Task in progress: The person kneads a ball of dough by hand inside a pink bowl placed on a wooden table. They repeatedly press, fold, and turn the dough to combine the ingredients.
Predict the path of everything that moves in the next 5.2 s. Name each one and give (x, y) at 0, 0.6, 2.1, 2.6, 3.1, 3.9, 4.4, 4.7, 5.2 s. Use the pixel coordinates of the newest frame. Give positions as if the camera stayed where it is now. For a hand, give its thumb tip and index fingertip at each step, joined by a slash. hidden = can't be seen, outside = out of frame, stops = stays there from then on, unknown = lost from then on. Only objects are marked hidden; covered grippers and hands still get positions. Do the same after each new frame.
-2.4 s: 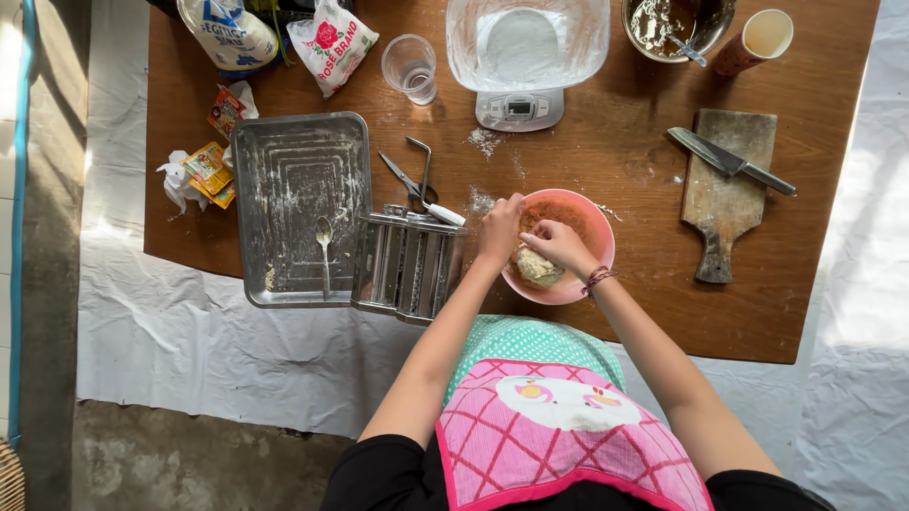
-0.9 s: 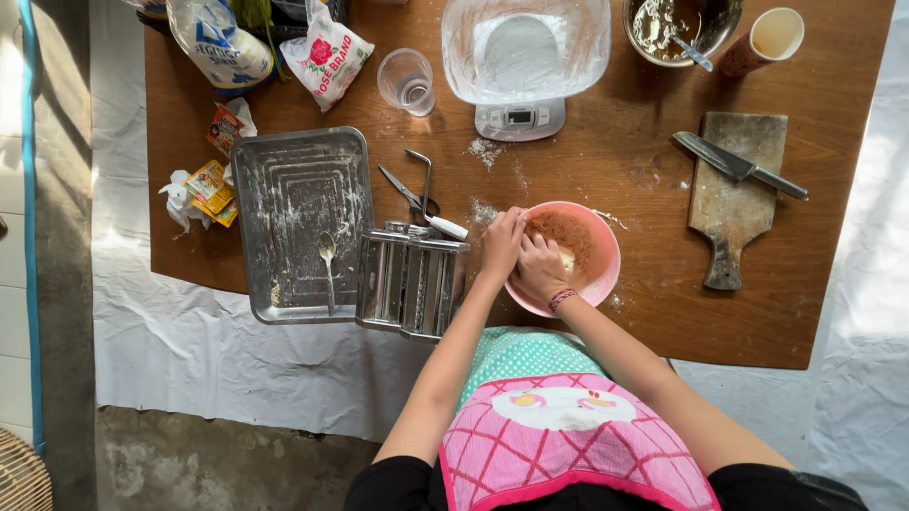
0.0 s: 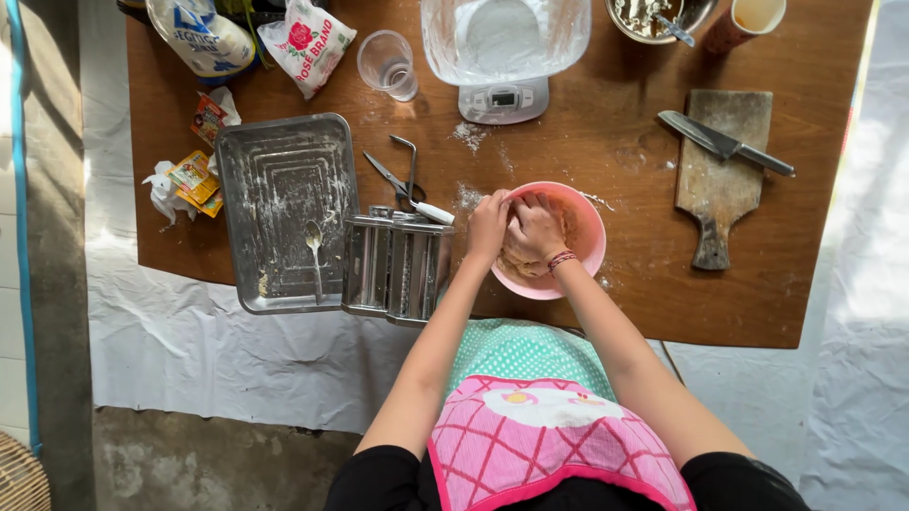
pale dough ball: (531, 251) (550, 252) (549, 247) (539, 243) (542, 236) (543, 245) (543, 246) stops
right hand: (508, 218)/(510, 201) (543, 229)/(552, 227) (548, 284)/(552, 231) (529, 268)/(549, 225) (539, 225)/(550, 218) (545, 214)/(518, 198) (563, 225)/(551, 212) (577, 231)/(570, 229) (577, 246)/(574, 252)

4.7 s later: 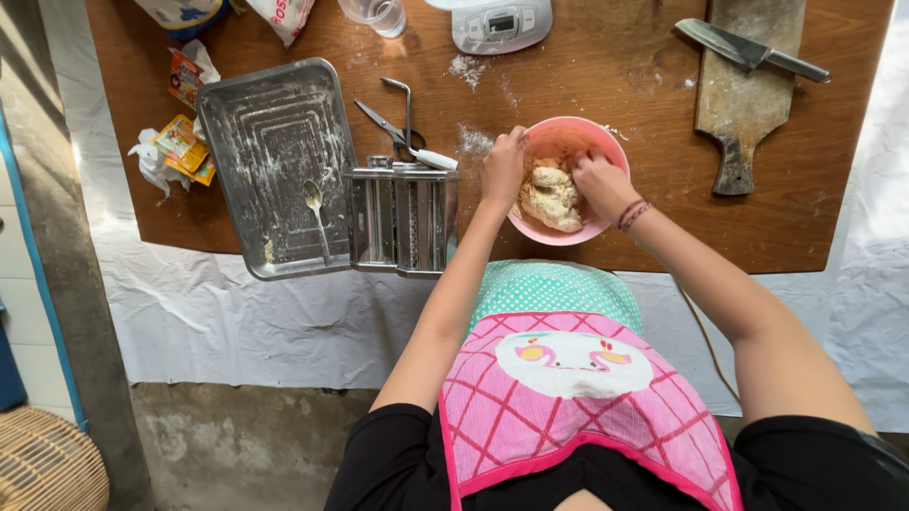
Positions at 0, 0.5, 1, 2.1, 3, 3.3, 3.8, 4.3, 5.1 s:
left hand: (526, 140)/(527, 135) (523, 143)/(523, 140) (523, 139)/(522, 134) (522, 143)/(523, 136) (514, 146)/(518, 143) (511, 150)/(516, 140) (520, 147)/(522, 139) (516, 150)/(520, 141) (514, 155)/(519, 147)
right hand: (586, 172)/(578, 170) (587, 188)/(584, 195) (566, 183)/(562, 172) (527, 164)/(535, 167) (501, 175)/(508, 169) (518, 174)/(527, 170) (527, 201)/(544, 184) (517, 206)/(534, 195) (520, 169)/(524, 165)

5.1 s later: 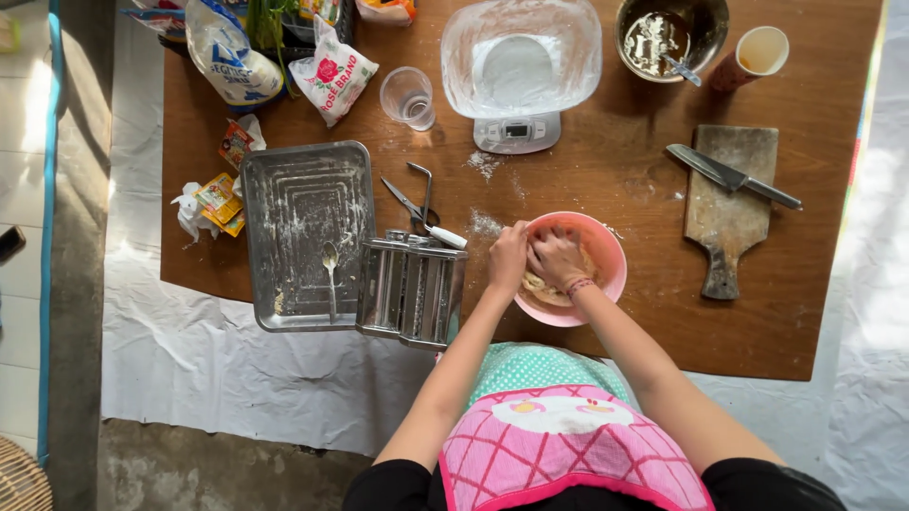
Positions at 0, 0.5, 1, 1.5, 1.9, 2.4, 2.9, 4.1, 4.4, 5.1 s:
pale dough ball: (555, 275) (554, 276) (552, 275) (571, 256) (571, 250) (563, 272) (567, 267) (557, 271) (555, 269) (550, 273)
left hand: (524, 235)/(529, 228) (524, 231)/(527, 223) (527, 230)/(530, 221) (529, 223)/(531, 215) (536, 219)/(536, 215) (510, 208)/(532, 206) (517, 206)/(533, 207) (519, 205)/(532, 207) (519, 205)/(532, 209) (543, 210)/(535, 216)
right hand: (528, 246)/(532, 243) (530, 263)/(536, 251) (543, 283)/(559, 265) (577, 241)/(583, 237) (584, 275)/(584, 250) (530, 255)/(532, 245) (514, 278)/(519, 259) (567, 261)/(571, 259) (554, 272)/(575, 250) (542, 285)/(556, 248)

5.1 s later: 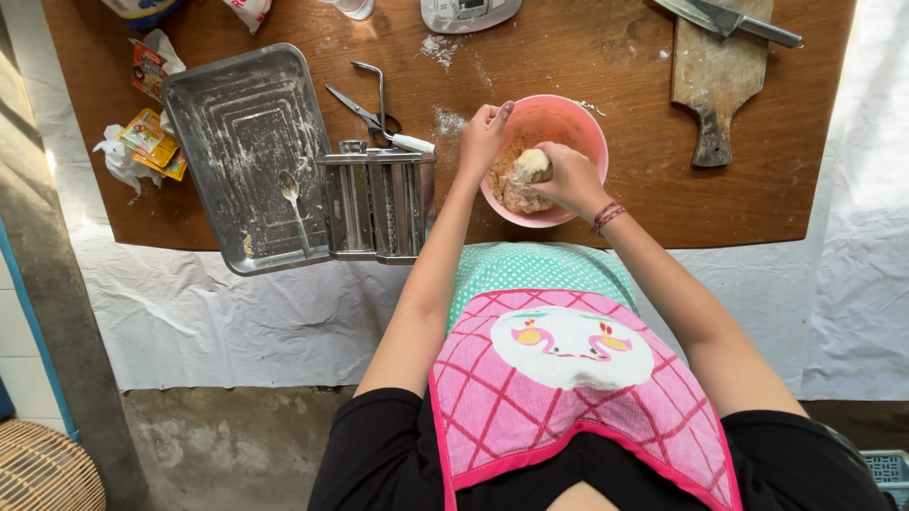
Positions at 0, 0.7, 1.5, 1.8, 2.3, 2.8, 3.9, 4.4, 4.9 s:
pale dough ball: (528, 177) (552, 160) (548, 152) (544, 164) (542, 168) (544, 172) (543, 175) (549, 180) (545, 170)
pink bowl: (544, 160) (555, 146) (551, 138) (553, 152) stops
left hand: (513, 105)/(506, 116) (494, 135)/(494, 127) (489, 132)/(487, 121) (502, 118)/(509, 102) stops
right hand: (522, 191)/(533, 149) (569, 180)/(569, 159) (519, 156)/(522, 138) (518, 160)/(524, 144) (517, 138)/(525, 146) (502, 133)/(509, 131) (519, 137)/(535, 155) (521, 176)/(533, 177) (511, 168)/(523, 160)

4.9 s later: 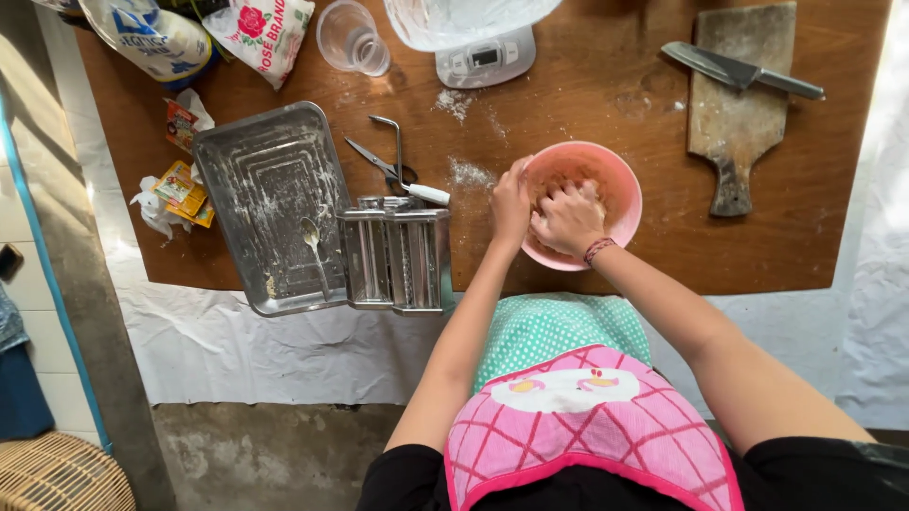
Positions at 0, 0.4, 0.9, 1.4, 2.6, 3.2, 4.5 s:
right hand: (535, 214)/(547, 206) (530, 195)/(534, 185) (528, 179)/(536, 183) (570, 193)/(592, 192) (529, 206)/(530, 196) (525, 185)/(527, 174) (549, 191)/(542, 175)

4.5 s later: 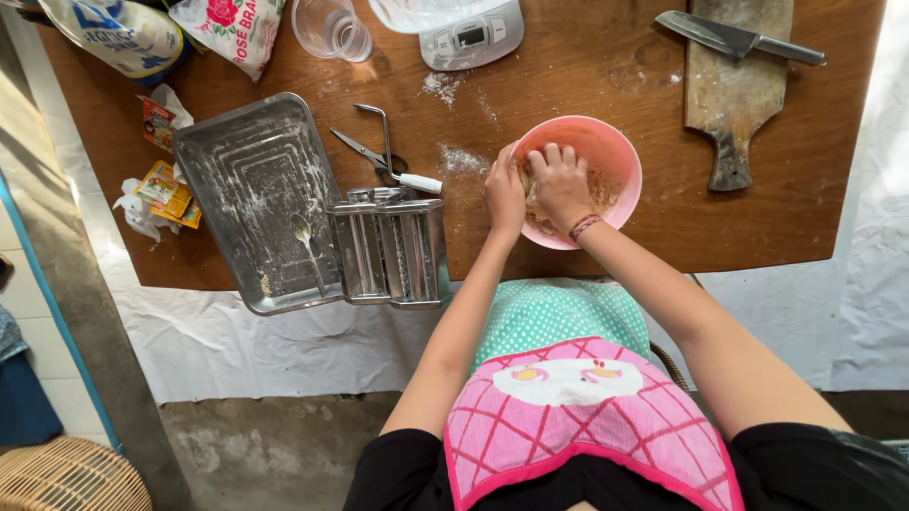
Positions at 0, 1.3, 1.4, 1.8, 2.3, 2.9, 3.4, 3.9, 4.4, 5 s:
pale dough ball: (562, 194) (549, 185) (550, 183) (573, 178) (579, 184) (578, 181) (580, 179) (571, 171) stops
left hand: (514, 164)/(516, 143) (516, 162)/(520, 141) (516, 161)/(518, 140) (571, 181)/(537, 140) (591, 195)/(558, 155) (571, 161)/(562, 167) (557, 148)/(562, 160) (593, 180)/(536, 152) (577, 165)/(553, 154) (521, 159)/(538, 148)
right hand: (540, 173)/(532, 157) (535, 197)/(566, 174) (538, 197)/(565, 174) (580, 183)/(581, 172) (585, 193)/(584, 182) (569, 174)/(581, 148) (614, 137)/(594, 147) (606, 146)/(592, 149) (566, 177)/(578, 157) (608, 159)/(591, 151)

